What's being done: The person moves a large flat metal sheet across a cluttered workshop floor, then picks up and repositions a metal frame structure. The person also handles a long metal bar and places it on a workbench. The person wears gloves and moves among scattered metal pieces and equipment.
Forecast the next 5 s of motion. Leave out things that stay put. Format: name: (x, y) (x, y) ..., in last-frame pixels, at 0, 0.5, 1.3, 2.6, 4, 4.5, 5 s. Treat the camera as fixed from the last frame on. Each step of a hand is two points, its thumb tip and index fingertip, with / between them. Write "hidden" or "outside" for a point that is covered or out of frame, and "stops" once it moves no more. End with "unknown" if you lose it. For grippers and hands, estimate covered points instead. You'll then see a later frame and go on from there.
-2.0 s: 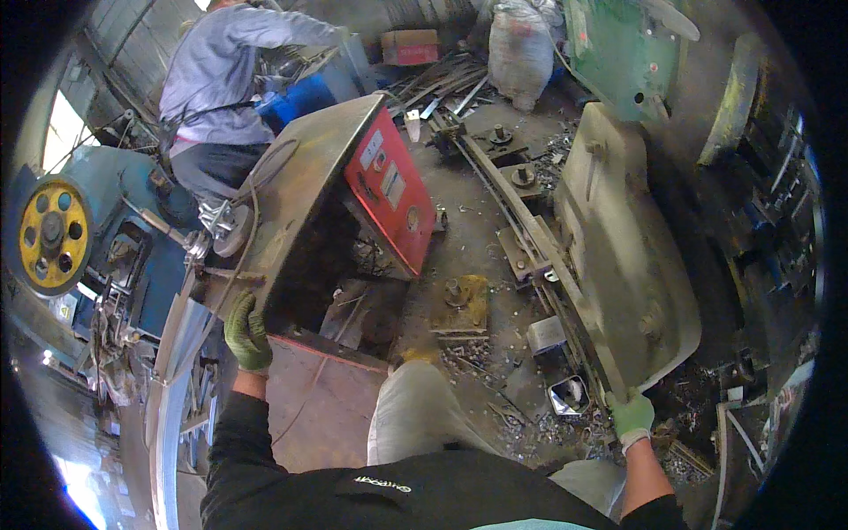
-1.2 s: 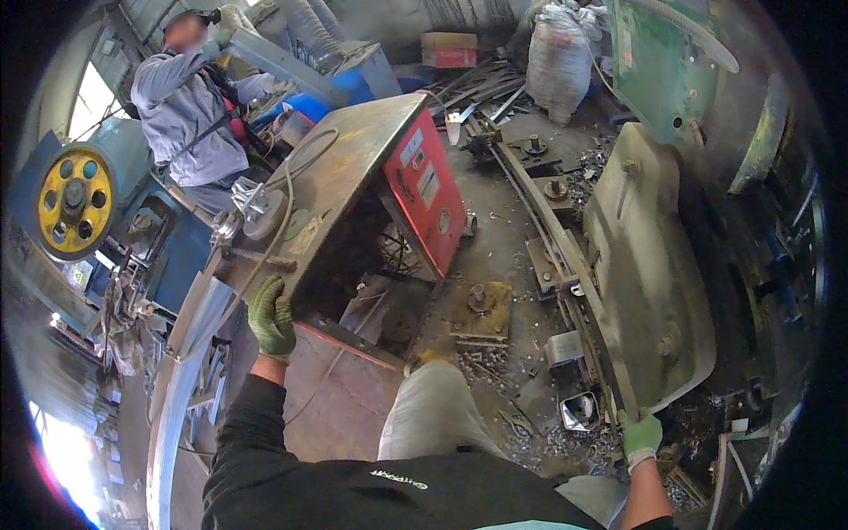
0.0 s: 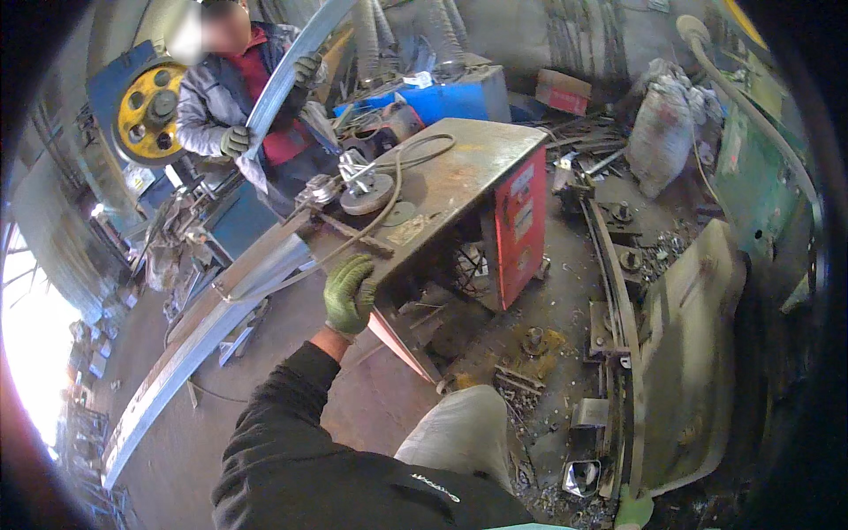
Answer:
left hand: (372, 282)/(369, 268) (376, 281)/(371, 266) (372, 278)/(371, 264) (368, 278)/(367, 265) (347, 276)/(353, 261) stops

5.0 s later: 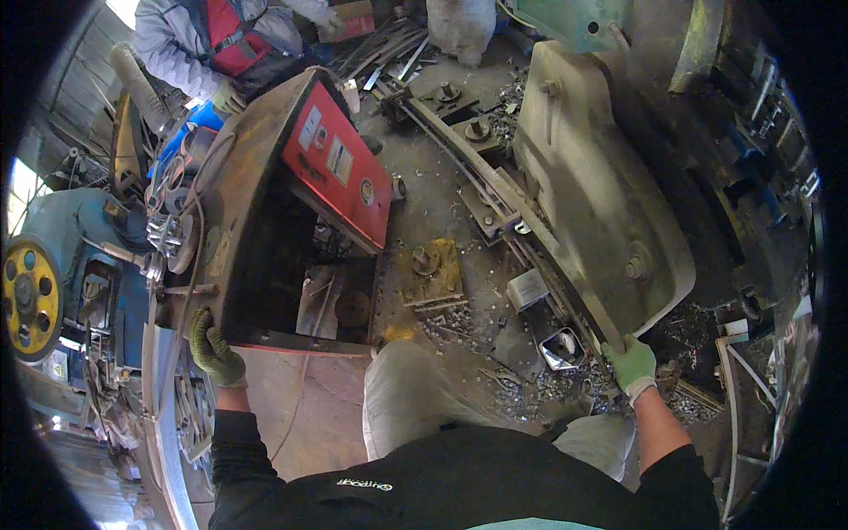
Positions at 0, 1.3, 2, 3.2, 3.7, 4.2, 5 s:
long curved metal frame: (519, 216) (520, 216) (516, 217) (505, 221) (504, 224) (504, 225) (563, 217)
left hand: (208, 330)/(205, 314) (206, 329)/(202, 311) (439, 340)/(432, 304) (595, 328)/(601, 335) (588, 331)/(591, 338) (588, 344)/(593, 349) (634, 380)/(639, 379)
right hand: (606, 347)/(619, 345) (605, 349)/(620, 343) (603, 347)/(621, 335) (593, 363)/(608, 354) (585, 367)/(601, 356) (584, 377)/(600, 367) (626, 410)/(636, 406)

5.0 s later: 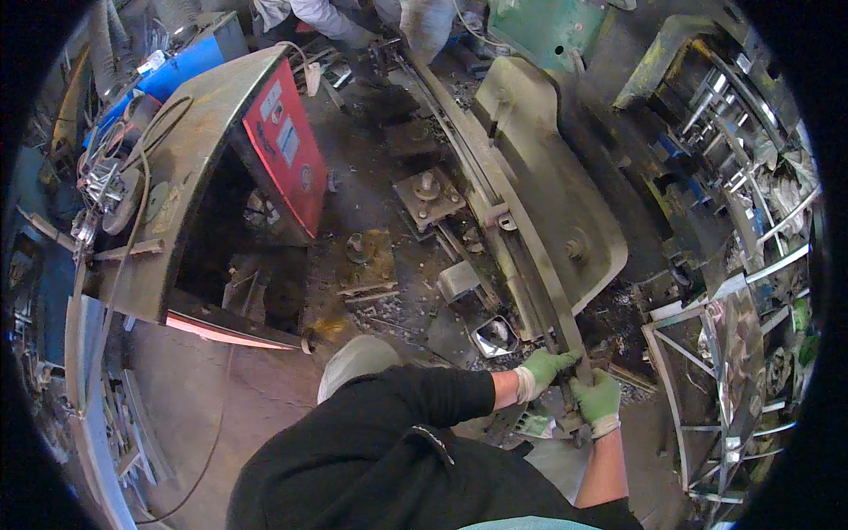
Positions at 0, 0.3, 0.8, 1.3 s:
long curved metal frame: (502, 208) (515, 228) (507, 240) (487, 246)
left hand: (576, 352)/(580, 352) (582, 368)/(586, 370) (567, 376)/(567, 382) (526, 389)/(521, 392)
right hand: (573, 380)/(581, 377) (578, 397)/(586, 394) (561, 404)/(566, 402) (524, 417)/(528, 415)

